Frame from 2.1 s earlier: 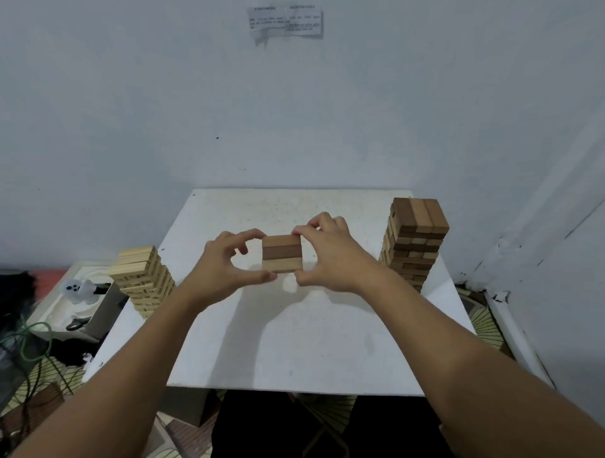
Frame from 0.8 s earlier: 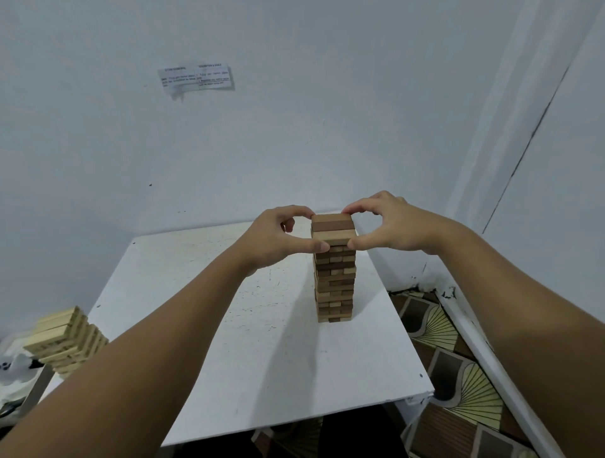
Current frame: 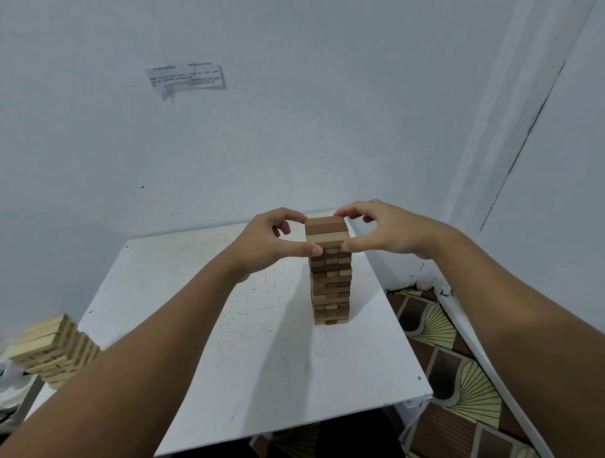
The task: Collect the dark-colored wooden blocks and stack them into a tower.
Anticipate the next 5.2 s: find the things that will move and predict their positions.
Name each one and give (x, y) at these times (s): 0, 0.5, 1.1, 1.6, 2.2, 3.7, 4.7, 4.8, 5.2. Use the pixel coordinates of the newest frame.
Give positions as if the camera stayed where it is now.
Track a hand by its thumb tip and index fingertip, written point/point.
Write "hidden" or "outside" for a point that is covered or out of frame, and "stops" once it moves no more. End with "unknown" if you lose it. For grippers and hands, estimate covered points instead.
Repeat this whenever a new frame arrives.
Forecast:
left hand: (320, 246)/(309, 219) (319, 249)/(305, 215) (294, 217)/(288, 214) (285, 209)/(309, 213) (279, 224)/(309, 228) (281, 241)/(305, 238) (283, 261)/(302, 262) (285, 263)/(310, 264) (288, 267)/(322, 265)
right hand: (341, 244)/(335, 213) (340, 247)/(335, 211) (369, 212)/(357, 201) (357, 214)/(336, 209) (364, 219)/(338, 220) (365, 231)/(340, 233) (363, 254)/(337, 253) (363, 256)/(333, 257) (362, 256)/(335, 259)

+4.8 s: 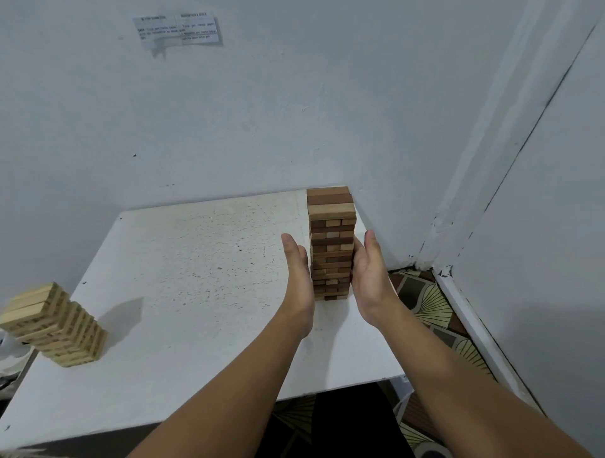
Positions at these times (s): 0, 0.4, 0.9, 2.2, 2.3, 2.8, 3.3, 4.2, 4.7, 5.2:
row of three brown wooden blocks: (331, 202) (331, 202) (331, 202) (331, 202) (331, 202) (330, 202) (331, 202) (313, 199) (297, 195) (292, 190)
dark wooden block tower: (332, 249) (332, 249) (331, 249) (332, 249) (333, 249) (331, 249) (332, 249) (317, 246) (304, 240) (300, 236)
left hand: (285, 235)/(310, 238) (288, 239)/(323, 240) (294, 251)/(315, 249) (331, 301)/(308, 257) (332, 302)/(311, 259) (322, 305)/(314, 271) (320, 302)/(314, 274) (304, 296)/(301, 267) (292, 290)/(289, 260) (289, 289)/(285, 259)
right hand: (366, 230)/(334, 232) (366, 230)/(337, 234) (365, 244)/(340, 246) (334, 295)/(344, 248) (333, 296)/(342, 248) (344, 304)/(338, 261) (344, 302)/(345, 260) (329, 297)/(331, 256) (314, 290)/(317, 252) (310, 285)/(311, 250)

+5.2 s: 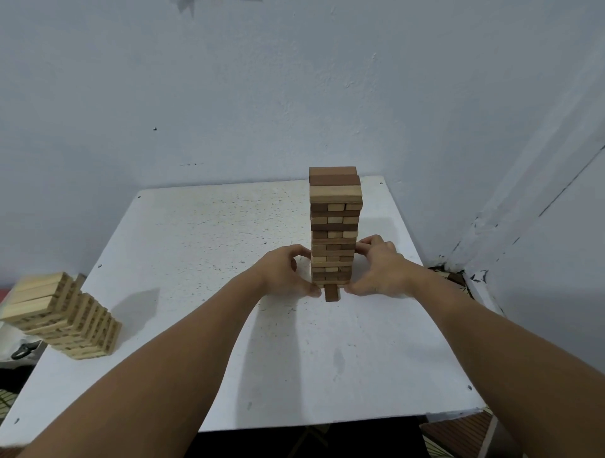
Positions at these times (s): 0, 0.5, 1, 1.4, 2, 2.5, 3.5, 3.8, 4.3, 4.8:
row of three brown wooden blocks: (335, 183) (335, 183) (334, 183) (334, 183) (334, 183) (333, 183) (324, 173) (322, 167) (319, 154) (318, 151)
dark wooden block tower: (334, 233) (334, 234) (333, 234) (333, 233) (333, 233) (333, 231) (324, 220) (322, 213) (319, 200) (319, 196)
left hand: (319, 293)/(314, 258) (330, 298)/(318, 254) (331, 295)/(320, 255) (330, 293)/(320, 256) (329, 293)/(323, 256) (334, 289)/(324, 253) (325, 277)/(315, 242) (324, 268)/(313, 235) (321, 254)/(311, 224) (321, 251)/(312, 221)
right hand: (343, 291)/(345, 250) (335, 296)/(342, 246) (335, 291)/(343, 244) (339, 291)/(343, 250) (335, 287)/(344, 249) (334, 285)/(343, 249) (327, 273)/(336, 240) (325, 265)/(335, 233) (321, 250)/(331, 221) (321, 248)/(331, 219)

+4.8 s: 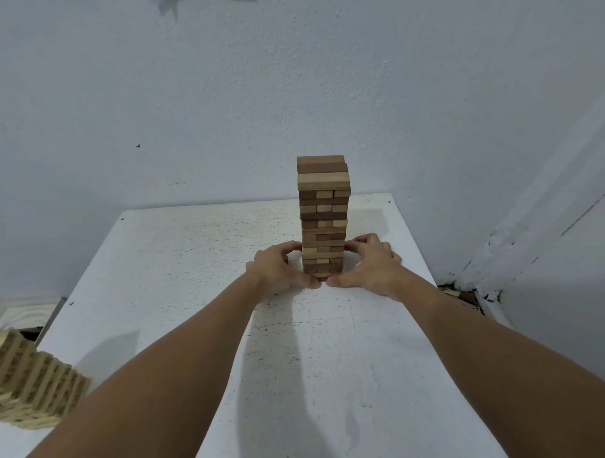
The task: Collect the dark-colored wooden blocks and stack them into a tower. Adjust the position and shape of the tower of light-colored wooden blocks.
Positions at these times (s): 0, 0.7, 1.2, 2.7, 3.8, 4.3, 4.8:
left hand: (326, 287)/(315, 248) (325, 287)/(315, 250) (322, 285)/(315, 249) (226, 380)/(215, 338) (24, 456)/(31, 384) (32, 439)/(22, 410) (38, 435)/(40, 400)
right hand: (325, 281)/(336, 245) (325, 282)/(336, 249) (324, 278)/(336, 243) (249, 372)/(264, 315) (63, 440)/(89, 364) (52, 433)/(78, 377) (53, 429)/(77, 377)

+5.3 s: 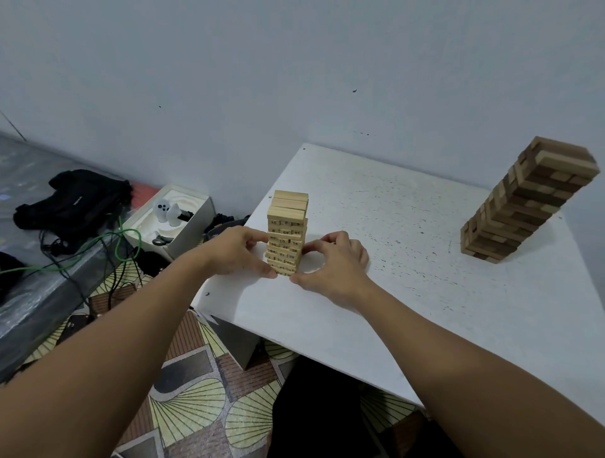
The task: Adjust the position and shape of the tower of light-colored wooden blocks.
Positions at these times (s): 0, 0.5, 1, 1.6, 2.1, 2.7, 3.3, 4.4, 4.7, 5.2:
light wooden block tower: (286, 233) (319, 241) (357, 255) (376, 262) (376, 262) (380, 263) (380, 262) (374, 262) stops
left hand: (278, 274)/(285, 251) (310, 280)/(315, 255) (347, 295)/(346, 265) (352, 294)/(335, 227) (351, 199)/(366, 200) (370, 206)/(379, 209) (363, 199)/(385, 211) (340, 242)/(347, 225) (359, 287)/(357, 240) (364, 276)/(367, 245)
right hand: (289, 274)/(301, 249) (319, 280)/(330, 254) (355, 297)/(366, 269) (413, 281)/(407, 244) (430, 231)/(407, 210) (408, 234)/(391, 215) (411, 226)/(394, 212) (424, 252)/(412, 232) (383, 281)/(390, 235) (379, 276)/(380, 240)

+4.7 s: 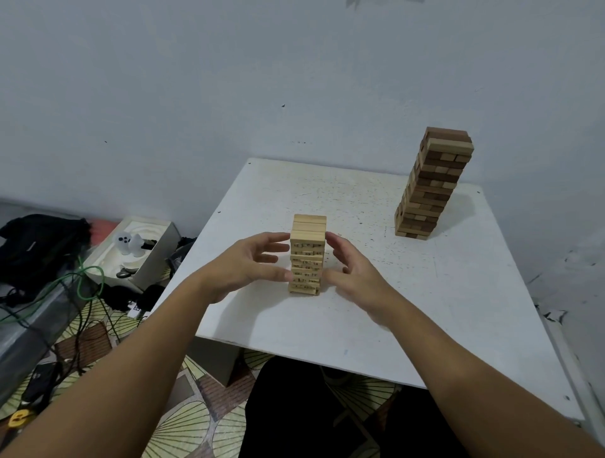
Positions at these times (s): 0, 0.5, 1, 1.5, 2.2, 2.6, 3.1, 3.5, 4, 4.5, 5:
left hand: (293, 278)/(292, 237) (299, 267)/(301, 241) (298, 281)/(299, 240) (297, 299)/(301, 267) (298, 294)/(302, 272) (299, 294)/(303, 273) (273, 254)/(269, 229) (256, 219)/(298, 232) (264, 228)/(321, 237) (267, 229)/(324, 237) (262, 224)/(316, 224)
right hand: (312, 268)/(320, 228) (308, 265)/(312, 234) (310, 281)/(318, 237) (314, 296)/(317, 263) (311, 295)/(316, 264) (309, 292)/(316, 263) (338, 260)/(335, 240) (351, 235)/(331, 236) (347, 239)/(307, 233) (339, 244)/(300, 237) (338, 235)/(317, 226)

